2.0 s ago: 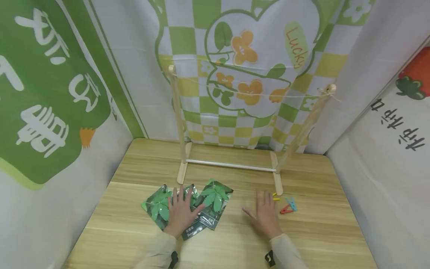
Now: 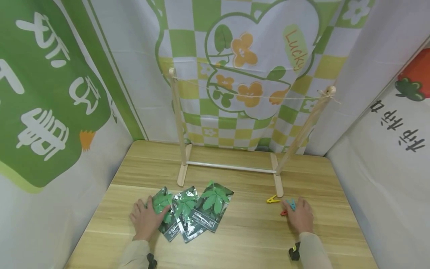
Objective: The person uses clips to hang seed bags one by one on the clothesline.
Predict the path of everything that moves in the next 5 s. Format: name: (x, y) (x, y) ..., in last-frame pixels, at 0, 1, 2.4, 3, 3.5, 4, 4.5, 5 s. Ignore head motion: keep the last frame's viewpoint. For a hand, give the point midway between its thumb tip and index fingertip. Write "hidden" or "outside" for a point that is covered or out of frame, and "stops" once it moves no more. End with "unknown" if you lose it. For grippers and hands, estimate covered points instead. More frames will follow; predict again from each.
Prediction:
green seed bag: (163, 213) (163, 212) (160, 211) (159, 212) (154, 211) (148, 204) (151, 197) (153, 187)
blue clip: (293, 205) (293, 204) (299, 204) (299, 204) (298, 202) (300, 199) (303, 193) (301, 184)
left hand: (155, 199) (152, 201) (145, 200) (143, 201) (137, 200) (129, 194) (132, 186) (134, 178)
right hand: (285, 197) (285, 199) (289, 199) (289, 198) (286, 198) (289, 195) (291, 187) (292, 179)

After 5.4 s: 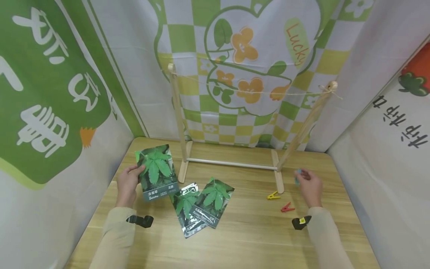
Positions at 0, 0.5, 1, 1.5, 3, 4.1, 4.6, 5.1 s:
green seed bag: (158, 173) (161, 163) (164, 154) (169, 144) (187, 124) (200, 118) (200, 115) (203, 114)
blue clip: (298, 176) (297, 166) (296, 154) (290, 140) (263, 95) (215, 76) (203, 82) (204, 85)
left hand: (140, 163) (142, 153) (145, 144) (149, 133) (168, 115) (180, 109) (180, 106) (184, 106)
right hand: (290, 168) (291, 158) (289, 146) (283, 134) (260, 92) (210, 71) (198, 75) (200, 79)

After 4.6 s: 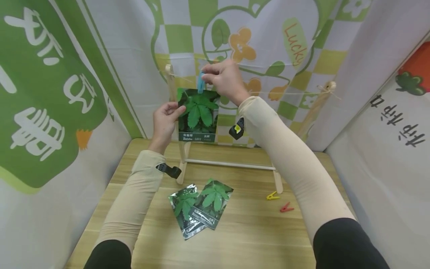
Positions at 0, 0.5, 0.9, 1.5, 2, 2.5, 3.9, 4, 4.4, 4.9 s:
left hand: (178, 107) (182, 107) (181, 108) (177, 105) (173, 109) (172, 119) (167, 143) (167, 145) (167, 150) (169, 160)
right hand: (196, 75) (198, 80) (203, 81) (212, 87) (219, 100) (232, 114) (256, 142) (258, 144) (262, 150) (265, 161)

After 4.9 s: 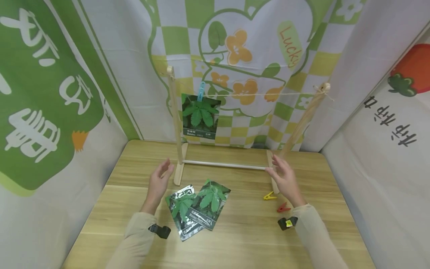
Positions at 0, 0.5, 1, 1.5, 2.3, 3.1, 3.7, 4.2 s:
red clip: (284, 208) (284, 208) (284, 208) (284, 208) (284, 208) (283, 205) (282, 201) (282, 199)
left hand: (166, 162) (166, 170) (168, 178) (170, 184) (170, 190) (172, 198) (176, 194) (175, 193)
right hand: (262, 161) (263, 170) (267, 182) (273, 194) (278, 208) (272, 205) (271, 198) (272, 198)

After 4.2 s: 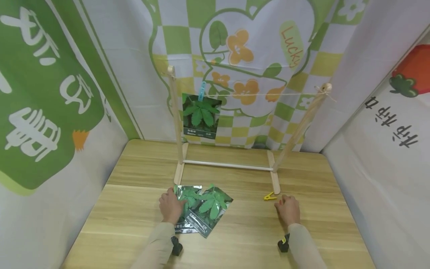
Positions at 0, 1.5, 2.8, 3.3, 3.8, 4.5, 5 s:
green seed bag: (187, 209) (178, 209) (161, 195) (168, 190) (174, 185) (178, 176) (182, 168)
red clip: (283, 200) hidden (287, 187) (288, 183) (288, 179) (291, 168) (293, 160)
left hand: (175, 193) (164, 194) (142, 182) (150, 178) (156, 171) (160, 164) (163, 156)
right hand: (272, 198) (272, 202) (274, 185) (274, 180) (275, 175) (278, 164) (281, 156)

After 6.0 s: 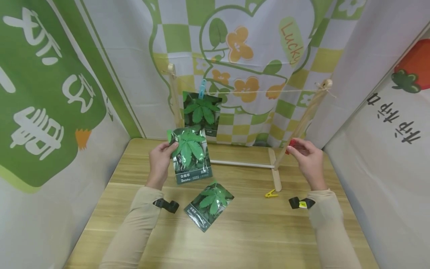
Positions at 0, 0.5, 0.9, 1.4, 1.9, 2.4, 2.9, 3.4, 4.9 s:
green seed bag: (191, 155) (197, 151) (201, 148) (208, 142) (216, 138) (224, 134) (229, 133) (235, 131) (240, 123)
red clip: (292, 145) (290, 139) (290, 133) (285, 124) (279, 112) (272, 100) (265, 91) (252, 83) (244, 96)
left hand: (172, 143) (178, 139) (183, 135) (190, 131) (197, 125) (206, 122) (211, 120) (216, 118) (219, 112)
right hand: (282, 143) (281, 138) (281, 132) (277, 123) (272, 111) (265, 100) (259, 90) (246, 80) (238, 90)

